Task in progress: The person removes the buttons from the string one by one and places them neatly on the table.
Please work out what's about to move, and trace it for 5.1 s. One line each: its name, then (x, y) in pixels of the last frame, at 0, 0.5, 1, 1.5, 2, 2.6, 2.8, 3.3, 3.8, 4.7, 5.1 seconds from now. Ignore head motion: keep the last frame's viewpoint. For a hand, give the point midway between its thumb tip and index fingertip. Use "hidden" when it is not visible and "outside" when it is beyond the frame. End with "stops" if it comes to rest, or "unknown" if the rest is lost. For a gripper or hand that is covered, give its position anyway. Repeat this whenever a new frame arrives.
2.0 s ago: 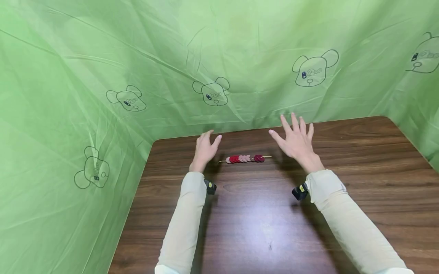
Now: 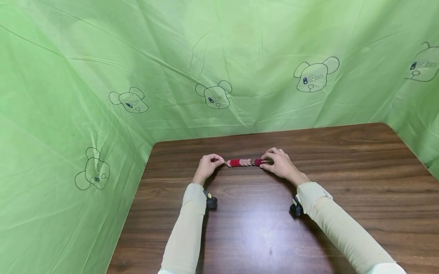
magenta button: (261, 162) (260, 162) (262, 164) (264, 161) (266, 159) (269, 159) (268, 160) (264, 161) stops
magenta button: (257, 162) (257, 162) (258, 163) (260, 162) (262, 159) (266, 159) (265, 161) (260, 161) stops
right hand: (261, 164) (260, 164) (265, 163) (270, 159) (272, 156) (276, 157) (275, 159) (270, 162) (265, 160) stops

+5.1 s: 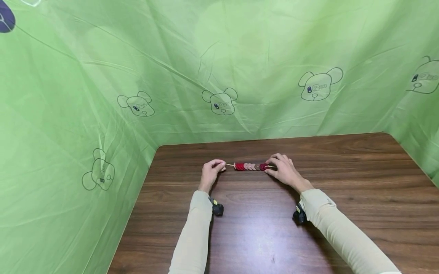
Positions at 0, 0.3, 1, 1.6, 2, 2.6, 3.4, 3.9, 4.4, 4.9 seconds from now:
magenta button: (265, 167) (265, 166) (271, 164) (272, 164) (273, 164) (277, 163) (261, 169) (250, 176) (246, 180) (242, 183)
right hand: (266, 168) (266, 167) (271, 166) (272, 166) (273, 166) (277, 166) (260, 172) (249, 178) (246, 182) (241, 185)

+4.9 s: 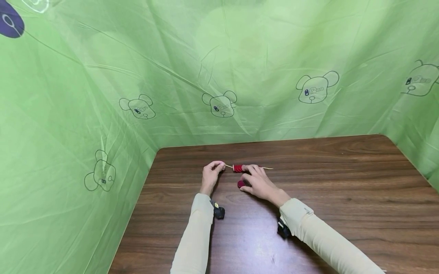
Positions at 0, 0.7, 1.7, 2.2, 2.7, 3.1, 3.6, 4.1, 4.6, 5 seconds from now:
magenta button: hidden hidden (259, 168) (260, 168) (260, 168) (261, 167) (265, 164) (268, 164) (272, 163) (275, 163)
right hand: (241, 186) (239, 186) (253, 171) (259, 169) (259, 170) (260, 169) (264, 167) (268, 167) (271, 167) (274, 166)

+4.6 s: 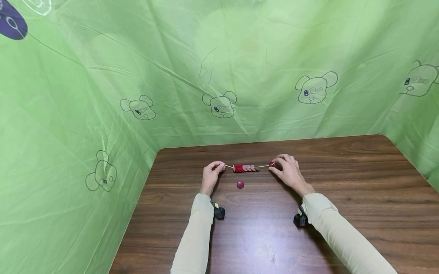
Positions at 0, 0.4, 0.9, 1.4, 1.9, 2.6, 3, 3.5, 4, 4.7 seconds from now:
magenta button: (272, 164) (275, 164) (273, 164) (265, 165) (256, 170) (244, 182) (240, 188) (240, 193) stops
right hand: (271, 167) (274, 166) (272, 166) (264, 167) (254, 172) (242, 183) (238, 190) (238, 195) stops

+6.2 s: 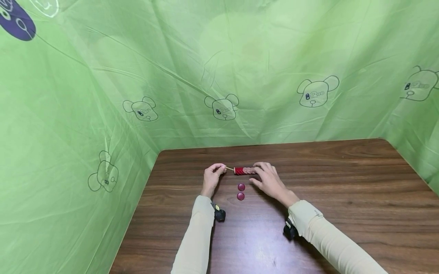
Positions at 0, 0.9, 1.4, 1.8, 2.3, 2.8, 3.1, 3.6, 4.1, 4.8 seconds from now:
dark brown button: hidden (257, 171) (257, 171) (258, 170) (260, 170) (263, 169) (266, 169) (270, 167) (273, 167) (276, 167)
right hand: (250, 177) (255, 171) (255, 172) (257, 172) (260, 171) (263, 170) (265, 170) (268, 169) (271, 169) (274, 169)

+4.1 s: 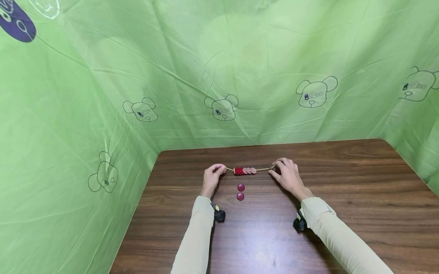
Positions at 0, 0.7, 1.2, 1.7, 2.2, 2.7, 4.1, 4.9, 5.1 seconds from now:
dark brown button: (272, 167) (275, 167) (276, 167) (270, 168) (263, 172) (257, 176) (249, 186) stops
right hand: (271, 170) (274, 169) (275, 169) (269, 169) (262, 174) (255, 178) (248, 188) stops

